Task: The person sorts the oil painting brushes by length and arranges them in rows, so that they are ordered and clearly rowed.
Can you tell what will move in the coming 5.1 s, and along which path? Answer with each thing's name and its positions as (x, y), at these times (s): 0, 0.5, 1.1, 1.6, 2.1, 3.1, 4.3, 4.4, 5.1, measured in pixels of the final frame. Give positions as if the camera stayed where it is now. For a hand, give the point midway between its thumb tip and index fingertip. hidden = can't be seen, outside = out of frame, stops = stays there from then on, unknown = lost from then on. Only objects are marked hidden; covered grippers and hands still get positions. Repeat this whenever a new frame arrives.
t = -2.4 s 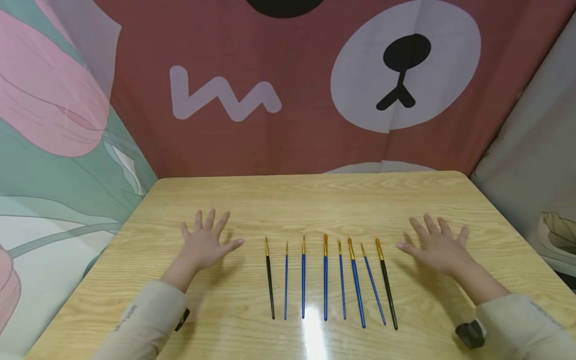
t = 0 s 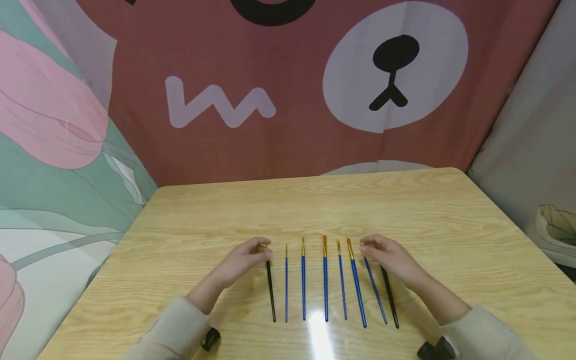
left hand: (273, 248) (279, 257) (284, 261) (285, 264) (286, 265) stops
right hand: (364, 244) (353, 253) (348, 263) (346, 267) (345, 269) (343, 272) stops

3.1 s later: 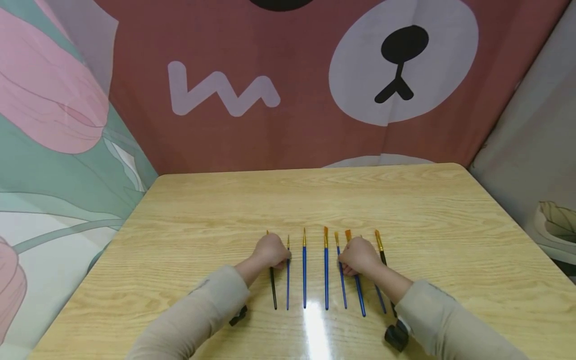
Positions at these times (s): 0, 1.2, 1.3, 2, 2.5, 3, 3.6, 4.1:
thin blue paintbrush: (288, 272) (287, 272) (287, 272) (286, 272) (287, 267) (287, 263) (288, 252) (288, 236)
left hand: (287, 260) (288, 259) (289, 259) (290, 258) (293, 254) (295, 253) (294, 243) (293, 226)

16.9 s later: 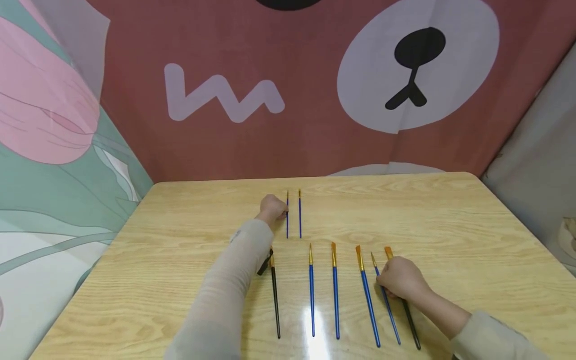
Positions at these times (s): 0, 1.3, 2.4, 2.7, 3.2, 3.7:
thin blue paintbrush: (385, 298) (376, 282) (338, 240) (328, 233) (319, 220) (315, 212)
right hand: (388, 286) (376, 269) (339, 229) (331, 220) (322, 209) (318, 202)

